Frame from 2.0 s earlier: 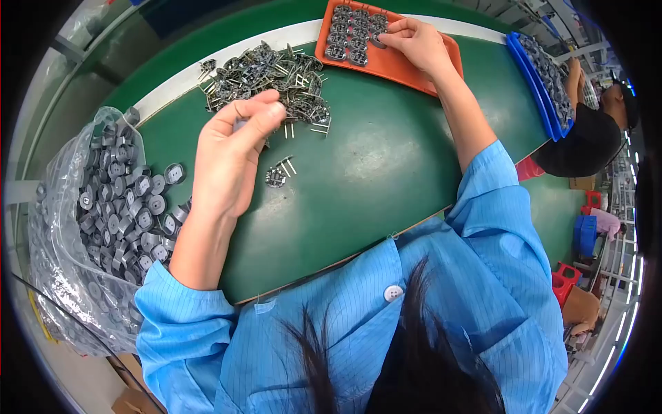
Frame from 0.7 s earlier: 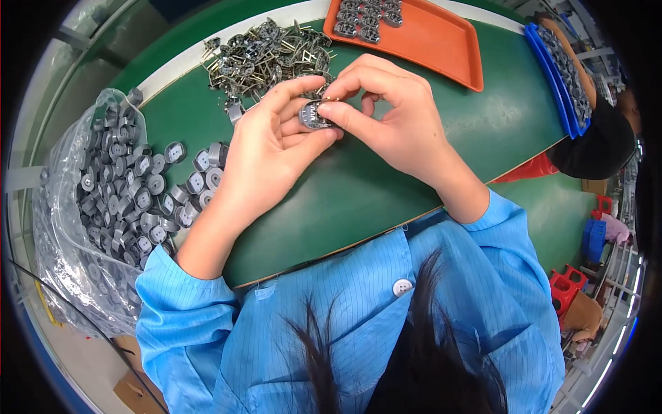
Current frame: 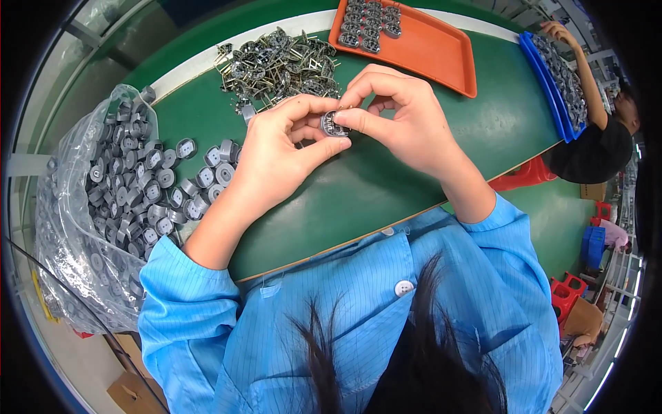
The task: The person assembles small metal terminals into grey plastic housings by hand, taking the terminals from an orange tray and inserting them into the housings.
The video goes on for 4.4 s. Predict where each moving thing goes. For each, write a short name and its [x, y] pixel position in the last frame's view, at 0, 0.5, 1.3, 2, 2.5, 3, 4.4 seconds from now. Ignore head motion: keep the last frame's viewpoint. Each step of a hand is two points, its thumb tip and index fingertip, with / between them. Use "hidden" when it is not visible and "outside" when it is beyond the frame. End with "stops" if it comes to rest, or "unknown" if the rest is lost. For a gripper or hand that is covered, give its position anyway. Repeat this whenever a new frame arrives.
grey plastic housing: [334, 124] [331, 122] [396, 44] [391, 38] [391, 38] [391, 38] hidden
metal terminal with pins: [335, 123] [332, 121] [397, 43] [391, 36] [391, 36] [391, 36] hidden
grey plastic housing: hidden hidden hidden [199, 121] [296, 82] [309, 109] [388, 49]
metal terminal with pins: hidden hidden hidden hidden [312, 125] [323, 113] [388, 48]
grey plastic housing: hidden hidden hidden hidden [272, 99] [297, 123] [291, 91]
left hand: [342, 144]/[338, 109] [338, 135]/[336, 102] [273, 107]/[273, 80] [201, 132]/[193, 111] [299, 99]/[293, 73] [316, 128]/[317, 98] [305, 108]/[299, 74]
right hand: [340, 118]/[349, 111] [337, 120]/[340, 105] [396, 46]/[406, 42] [315, 136]/[304, 121] [321, 124]/[314, 115] [334, 106]/[337, 96] [395, 51]/[403, 47]

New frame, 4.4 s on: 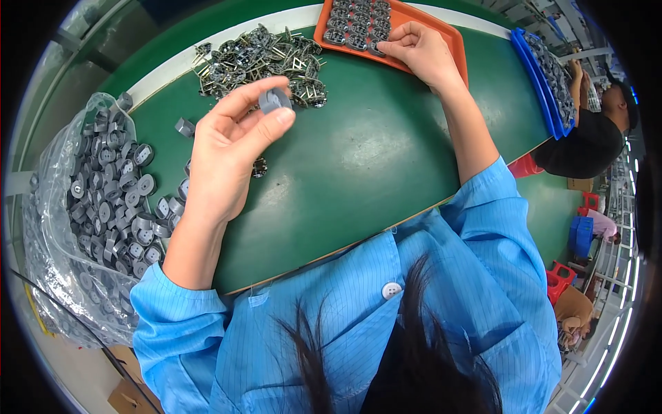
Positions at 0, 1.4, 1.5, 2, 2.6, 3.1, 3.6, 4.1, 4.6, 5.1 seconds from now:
grey plastic housing: [274, 101] [317, 133] [313, 133] [359, 85] [399, 15] stops
metal terminal with pins: hidden [319, 129] [317, 129] [359, 83] [399, 13] hidden hidden hidden hidden hidden
grey plastic housing: [185, 127] [185, 127] [185, 127] [185, 127] [195, 97] [322, 125] [319, 127] [324, 134] [332, 138] [343, 152]
metal terminal with pins: hidden [362, 118] [362, 118] [362, 118] [362, 118] [379, 110] [361, 126] [326, 132] [332, 136] [344, 151]
left hand: [289, 116]/[282, 78] [327, 151]/[319, 114] [326, 149]/[319, 113] [291, 129]/[279, 92] [192, 97]/[199, 77] [328, 141]/[320, 108] [325, 143]/[319, 113] [335, 147]/[324, 114] [340, 151]/[332, 120] [342, 169]/[344, 135]
right hand: [383, 49]/[391, 44] [324, 125]/[327, 114] [322, 128]/[326, 115] [365, 89]/[368, 72] [403, 11]/[411, 9] [383, 111]/[383, 104] [361, 126]/[356, 115] [333, 130]/[338, 119] [334, 132]/[343, 116] [344, 152]/[346, 138]

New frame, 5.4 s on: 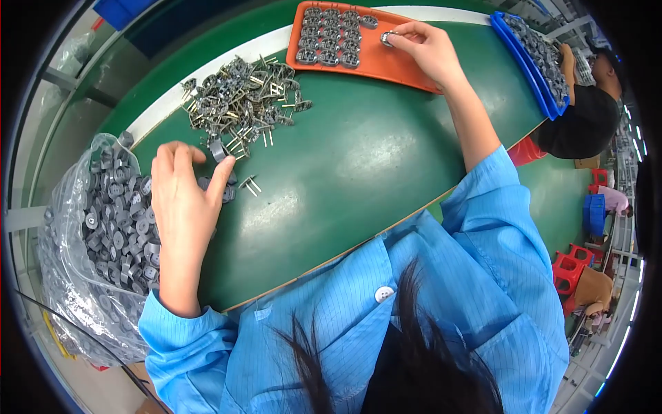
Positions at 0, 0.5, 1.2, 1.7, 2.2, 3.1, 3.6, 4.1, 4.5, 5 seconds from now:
grey plastic housing: [388, 39] [372, 26] [369, 30] [369, 30] [369, 30] [369, 30] [369, 30] hidden hidden hidden
metal terminal with pins: [388, 37] [372, 24] hidden hidden hidden hidden hidden hidden hidden hidden
grey plastic housing: hidden [231, 147] [268, 128] [270, 126] [295, 136] [310, 158] [377, 41] [369, 39] stops
metal terminal with pins: hidden hidden hidden [321, 151] [308, 155] [312, 157] [377, 39] [369, 37] stops
grey plastic housing: hidden hidden [242, 136] [252, 138] [265, 143] [290, 154] [272, 141] [252, 134] [256, 129] [256, 130]
left hand: [224, 162]/[196, 155] [224, 160]/[207, 157] [263, 136]/[257, 115] [268, 141]/[264, 106] [281, 131]/[286, 131] [291, 127]/[297, 140] [286, 144]/[269, 120] [271, 136]/[258, 113] [261, 126]/[254, 105] [259, 128]/[253, 109]
right hand: [388, 39]/[393, 35] [377, 20]/[388, 18] [329, 106]/[324, 95] [337, 161]/[340, 153] [309, 144]/[310, 133] [317, 150]/[318, 136] [383, 42]/[385, 38] [371, 39]/[381, 30] stops

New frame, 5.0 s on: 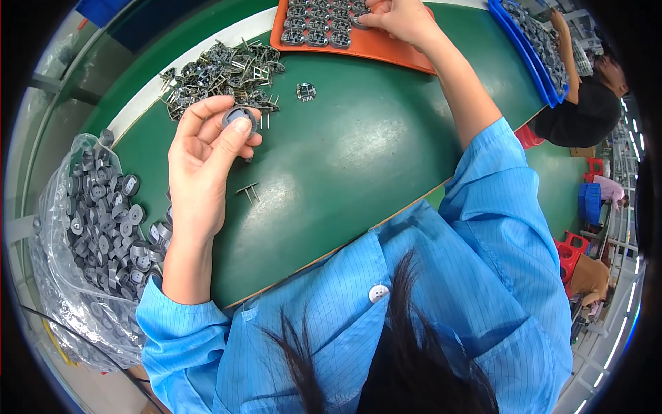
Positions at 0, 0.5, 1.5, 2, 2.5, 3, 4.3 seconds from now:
grey plastic housing: [239, 121] [247, 133] [264, 156] [316, 148] [362, 33] hidden [354, 40]
metal terminal with pins: [305, 92] [310, 93] [272, 148] [318, 144] [362, 31] hidden [353, 38]
grey plastic housing: hidden hidden hidden hidden [187, 181] [181, 115] [274, 138]
left hand: [241, 118]/[235, 99] [274, 137]/[263, 104] [293, 154]/[278, 125] [314, 173]/[313, 128] [186, 189]/[173, 167] [181, 127]/[175, 120] [284, 153]/[271, 125]
right hand: [360, 23]/[371, 11] [308, 96]/[296, 83] [284, 139]/[291, 122] [325, 132]/[320, 116] [366, 29]/[375, 21] [340, 44]/[344, 27] [316, 116]/[320, 111]

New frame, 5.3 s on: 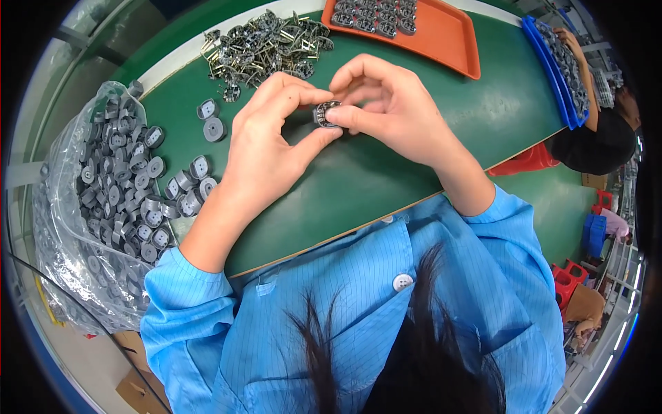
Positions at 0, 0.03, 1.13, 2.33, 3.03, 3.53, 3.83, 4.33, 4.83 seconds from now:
grey plastic housing: [327, 114] [328, 115] [408, 37] stops
metal terminal with pins: [328, 113] [329, 113] [408, 35] stops
grey plastic housing: [207, 109] [207, 109] [213, 108] [320, 94] [350, 105] [434, 10] [424, 5] stops
metal terminal with pins: hidden hidden hidden [365, 105] [350, 101] [432, 9] [423, 4] hidden hidden
grey plastic housing: [214, 128] [214, 128] [214, 128] [289, 103] [314, 104] [291, 86] [289, 82] [269, 83] [286, 92]
metal terminal with pins: hidden hidden hidden hidden hidden hidden [292, 115] [292, 115] [332, 135]
left hand: [332, 133]/[326, 100] [332, 132]/[327, 101] [200, 119]/[205, 97] [307, 110]/[306, 80] [339, 111]/[336, 89] [296, 85]/[282, 70] [279, 75]/[284, 62] [285, 82]/[265, 62] [305, 111]/[302, 67]
right hand: [330, 112]/[339, 98] [332, 113]/[339, 99] [408, 34]/[418, 26] [368, 101]/[366, 92] [350, 110]/[351, 95] [431, 11]/[440, 10] [423, 6]/[434, 6] [397, 4]/outside [343, 127]/[347, 119]

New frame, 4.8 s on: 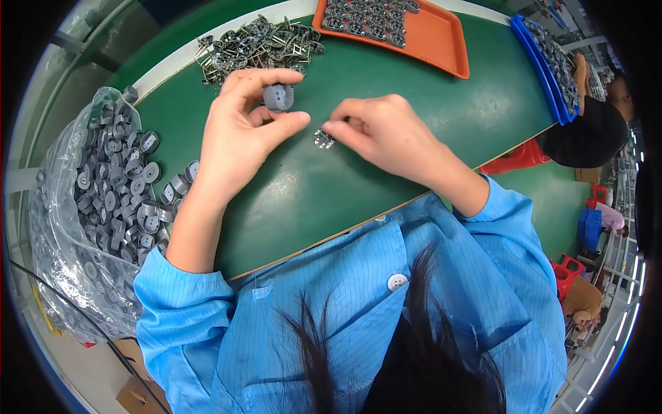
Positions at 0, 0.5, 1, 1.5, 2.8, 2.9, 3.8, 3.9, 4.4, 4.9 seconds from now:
grey plastic housing: [278, 96] [297, 100] [307, 108] [313, 112] [413, 20] [418, 16] stops
metal terminal with pins: [325, 138] [338, 141] [319, 110] [313, 111] [413, 19] [419, 15] [419, 15] [419, 15] [419, 15] hidden
grey plastic housing: hidden hidden hidden [258, 140] [258, 140] [258, 140] [317, 114] [325, 112] [337, 120] [420, 25]
metal terminal with pins: hidden hidden hidden hidden [288, 121] [288, 121] [350, 105] [333, 114] [338, 120] [419, 24]
left hand: [298, 114]/[294, 72] [297, 119]/[300, 81] [316, 123]/[305, 91] [325, 124]/[312, 95] [242, 160]/[229, 117] [246, 155]/[240, 112] [321, 134]/[314, 97] [331, 130]/[323, 95] [338, 140]/[339, 103] [292, 154]/[273, 118]
right hand: [335, 129]/[338, 121] [346, 150]/[332, 142] [324, 108]/[325, 97] [317, 107]/[322, 90] [380, 8]/outside [324, 83]/[315, 70] [353, 102]/[352, 98] [342, 111]/[343, 103] [344, 118]/[348, 101] [424, 25]/[426, 20]

